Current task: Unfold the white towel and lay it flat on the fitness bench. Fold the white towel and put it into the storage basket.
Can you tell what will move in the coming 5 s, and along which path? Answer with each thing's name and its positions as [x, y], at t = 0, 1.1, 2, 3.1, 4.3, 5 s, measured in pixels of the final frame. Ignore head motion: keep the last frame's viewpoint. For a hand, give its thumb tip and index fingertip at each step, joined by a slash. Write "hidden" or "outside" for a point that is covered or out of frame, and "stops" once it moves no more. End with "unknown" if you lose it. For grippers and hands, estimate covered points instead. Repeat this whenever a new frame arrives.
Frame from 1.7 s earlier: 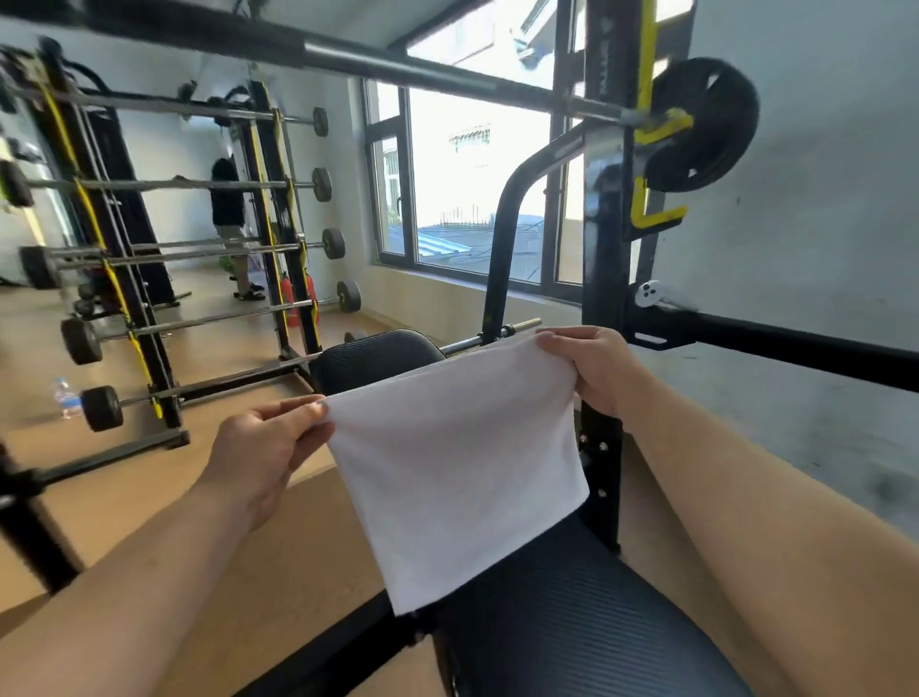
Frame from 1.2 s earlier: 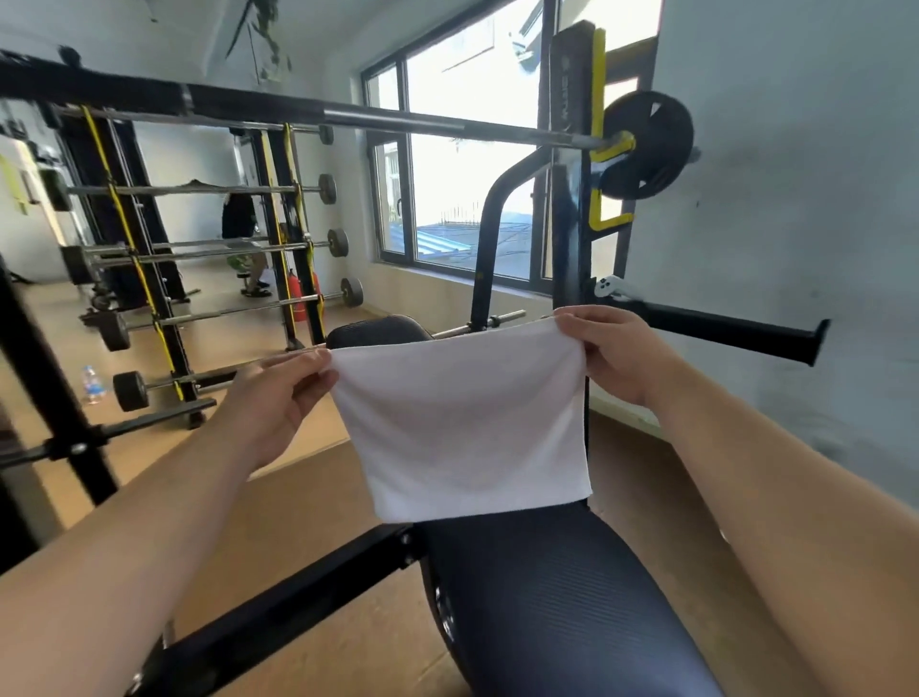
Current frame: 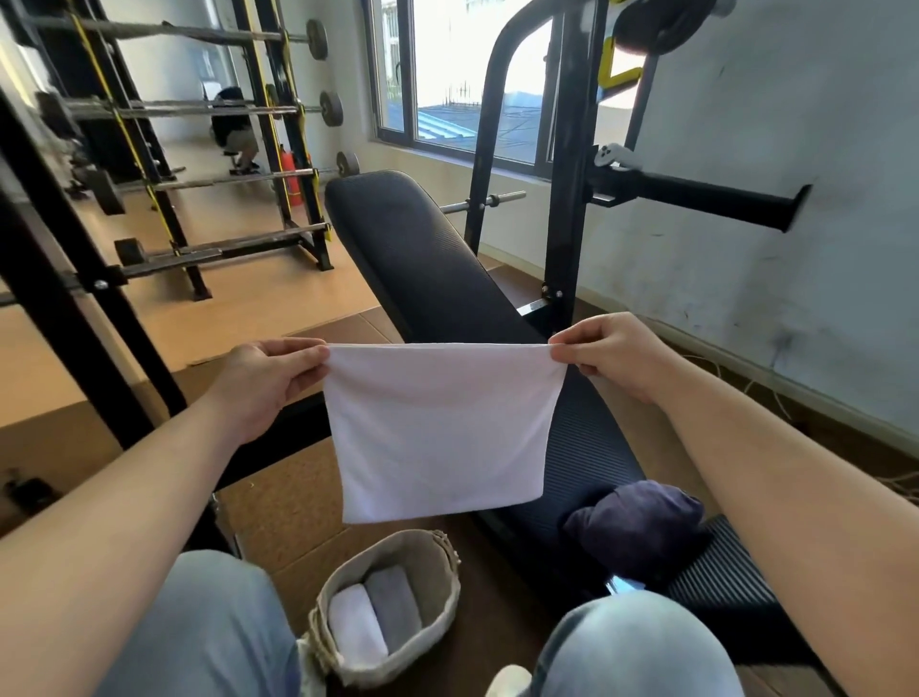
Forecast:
white towel: [442, 428] [424, 504] [413, 522] [415, 544] [401, 534] [415, 521]
left hand: [326, 348]/[326, 345] [366, 421]/[364, 418] [403, 460]/[404, 456] [374, 506]/[373, 500] [378, 486]/[380, 479] [379, 487]/[367, 474]
right hand: [551, 348]/[550, 344] [476, 429]/[477, 432] [415, 475]/[420, 472] [433, 503]/[418, 497] [446, 496]/[438, 484] [448, 483]/[455, 457]

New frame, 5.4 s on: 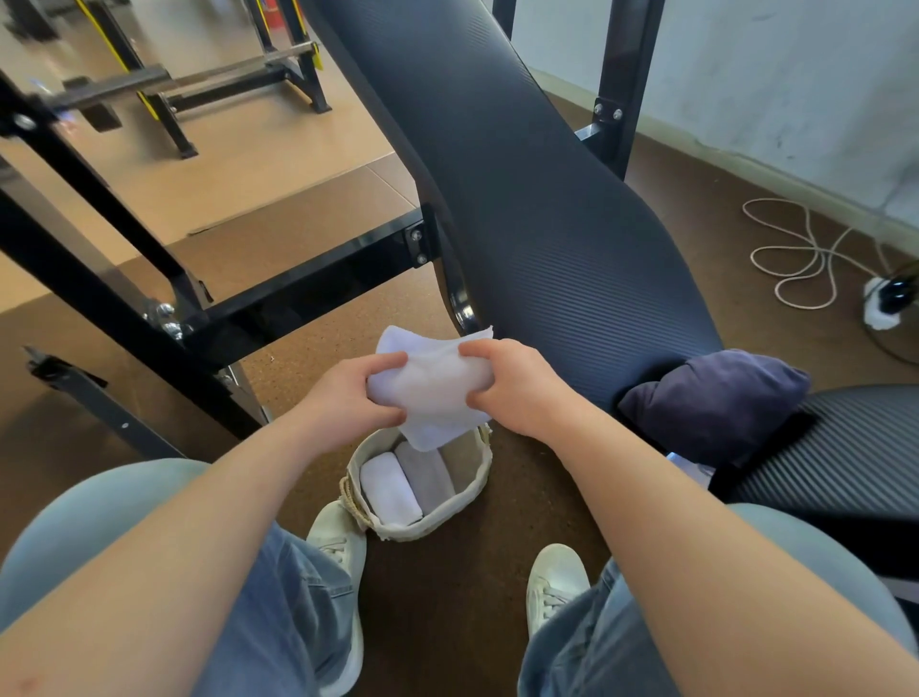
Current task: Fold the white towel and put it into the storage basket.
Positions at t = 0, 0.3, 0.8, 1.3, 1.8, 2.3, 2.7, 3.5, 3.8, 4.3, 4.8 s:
white towel: [432, 385] [441, 426] [443, 392] [447, 397] [439, 393] [440, 379] [436, 379] [420, 396] [431, 412] [440, 433] [430, 444]
left hand: [402, 416]/[406, 354] [392, 399]/[407, 376] [396, 353]/[394, 346] [397, 348]/[393, 342] [404, 395]/[410, 347] [393, 362]/[391, 320] [402, 355]/[396, 314] [383, 405]/[375, 357] [399, 423]/[400, 392] [414, 406]/[415, 415] [405, 425]/[421, 408]
right hand: [475, 389]/[461, 337] [485, 388]/[462, 364] [486, 332]/[490, 325] [479, 358]/[502, 292] [480, 377]/[462, 335] [477, 343]/[477, 307] [455, 393]/[477, 301] [455, 408]/[456, 364] [460, 422]/[476, 385] [454, 450]/[468, 428] [449, 449]/[462, 434]

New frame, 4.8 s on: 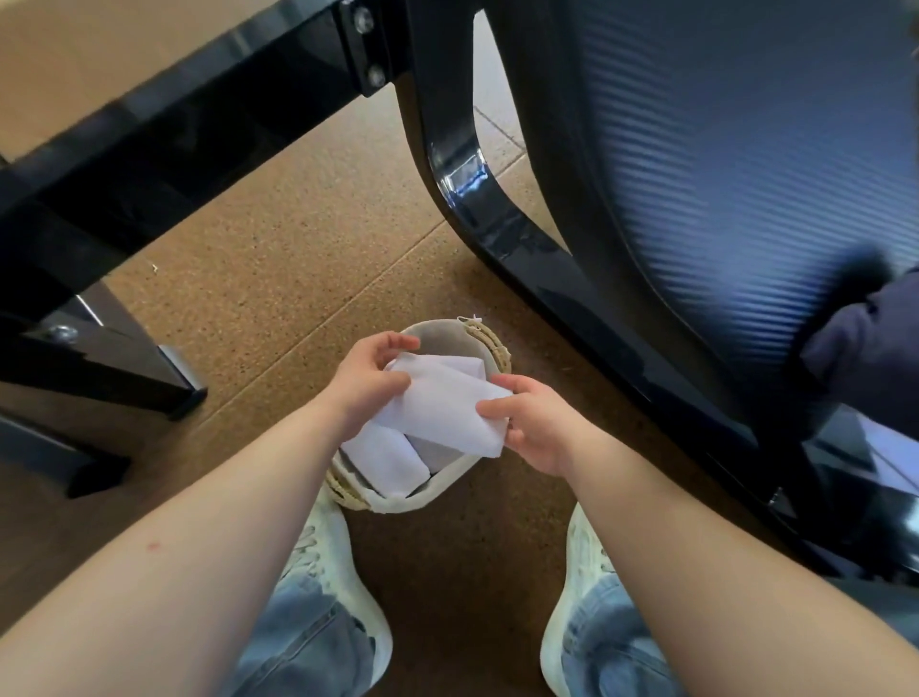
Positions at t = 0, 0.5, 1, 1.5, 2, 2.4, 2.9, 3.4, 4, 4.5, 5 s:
white towel: [442, 404] [441, 412] [452, 408] [456, 378] [452, 377] [448, 370] [451, 374] [450, 371] [454, 370] [447, 374] [446, 372]
left hand: [401, 384]/[421, 351] [408, 387]/[419, 364] [421, 372]/[437, 354] [434, 379]/[435, 356] [425, 405]/[428, 380] [412, 429]/[417, 417] [419, 423]/[415, 424] [421, 425]/[428, 390] [434, 419]/[441, 359] [450, 458]/[436, 383] [446, 446]/[435, 389]
right hand: [474, 410]/[482, 378] [472, 417]/[455, 376] [473, 405]/[464, 385] [466, 387]/[477, 371] [472, 400]/[469, 356] [457, 417]/[422, 364] [459, 395]/[436, 349] [454, 409]/[448, 364] [443, 402]/[438, 360] [444, 401]/[430, 353] [453, 417]/[429, 360]

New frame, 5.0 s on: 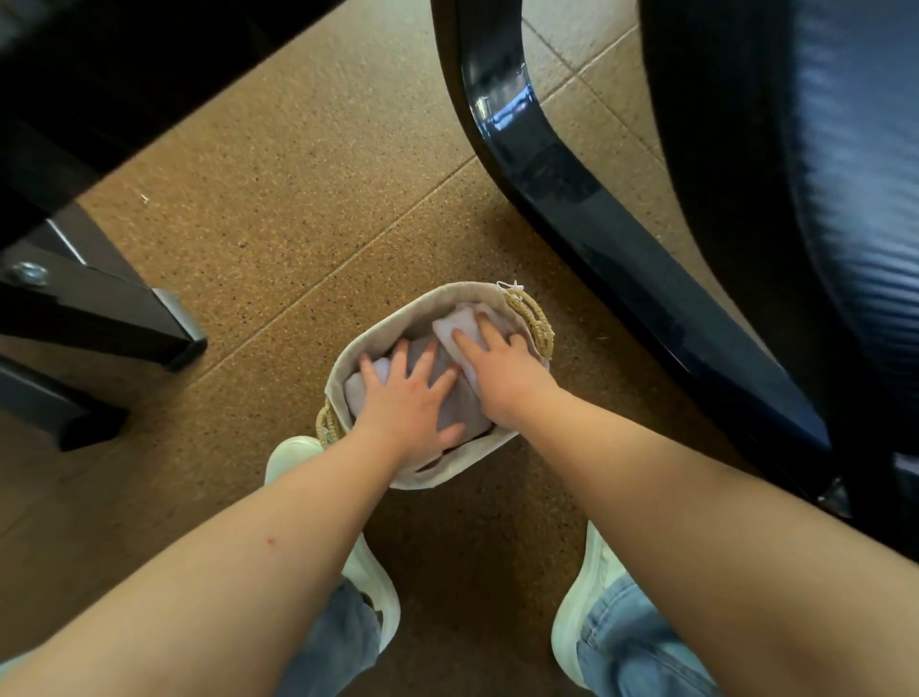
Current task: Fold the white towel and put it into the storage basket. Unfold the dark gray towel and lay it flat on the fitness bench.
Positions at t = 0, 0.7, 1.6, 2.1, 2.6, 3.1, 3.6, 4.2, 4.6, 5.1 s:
white towel: [467, 333] [491, 366] stops
left hand: [467, 419]/[456, 355] [505, 440]/[484, 320] outside outside unknown
right hand: [475, 387]/[452, 321] [522, 429]/[503, 305] outside outside outside outside unknown

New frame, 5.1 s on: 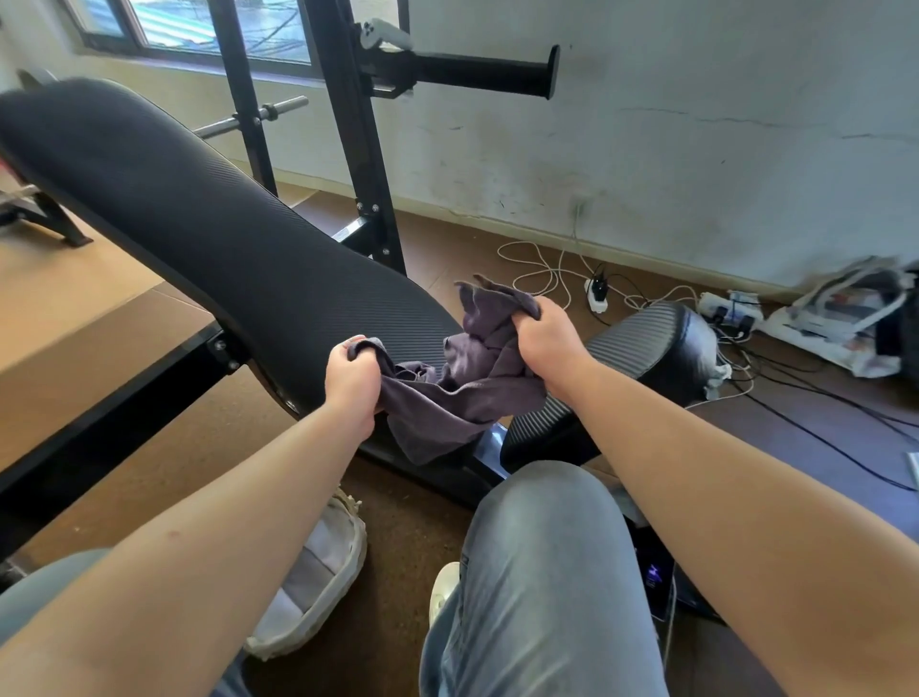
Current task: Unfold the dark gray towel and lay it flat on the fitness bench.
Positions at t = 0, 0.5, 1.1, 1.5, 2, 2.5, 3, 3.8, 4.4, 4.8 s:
dark gray towel: [452, 388] [464, 393] [448, 389] [488, 380] [537, 361] [489, 396] [602, 389] [480, 384] [401, 348] [360, 307]
dark gray towel: hidden hidden hidden hidden hidden [580, 233] [691, 324] [561, 379] stops
left hand: [367, 348]/[369, 335] [452, 384]/[452, 375] [397, 268]/[400, 262] [499, 210]/[497, 192] [560, 360]/[526, 307] [491, 287]/[517, 281] [614, 295]/[635, 293] [484, 267]/[501, 272] [294, 284]/[317, 274] [206, 199]/[213, 201]
right hand: [515, 308]/[505, 312] [489, 324]/[483, 325] [503, 330]/[502, 343] [507, 328]/[547, 263] [555, 270]/[548, 269] [606, 229]/[606, 214] [797, 334]/[856, 303] [499, 315]/[499, 307] [438, 191]/[437, 181] [403, 113]/[397, 113]

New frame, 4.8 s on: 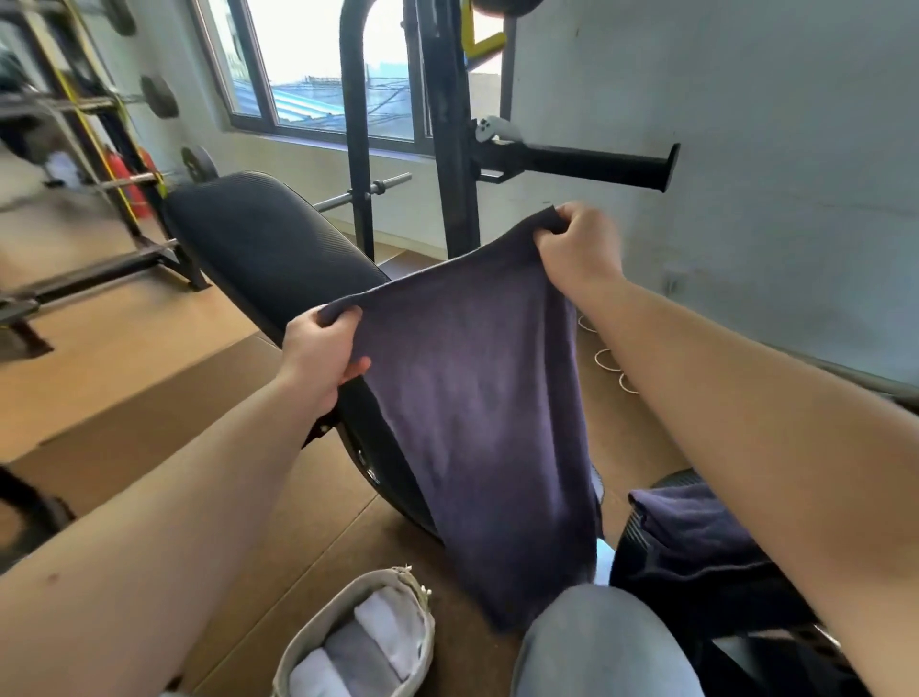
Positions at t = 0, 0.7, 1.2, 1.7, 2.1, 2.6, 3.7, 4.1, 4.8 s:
dark gray towel: [481, 417] [420, 396] [383, 366] [379, 358] [381, 355] [380, 355] [379, 360] [386, 367] [348, 330]
left hand: [351, 304]/[355, 304] [277, 290]/[279, 290] [219, 276]/[207, 278] [208, 272]/[184, 258] [277, 291]/[265, 274] [285, 297]/[252, 265] [431, 470]/[436, 468] [446, 519]/[443, 514] [316, 368]/[339, 372]
right hand: [546, 230]/[538, 228] [405, 248]/[403, 236] [343, 241]/[347, 225] [341, 249]/[345, 231] [332, 248]/[331, 225] [343, 255]/[360, 231] [517, 411]/[509, 402] [547, 424]/[529, 422] [481, 307]/[468, 295]

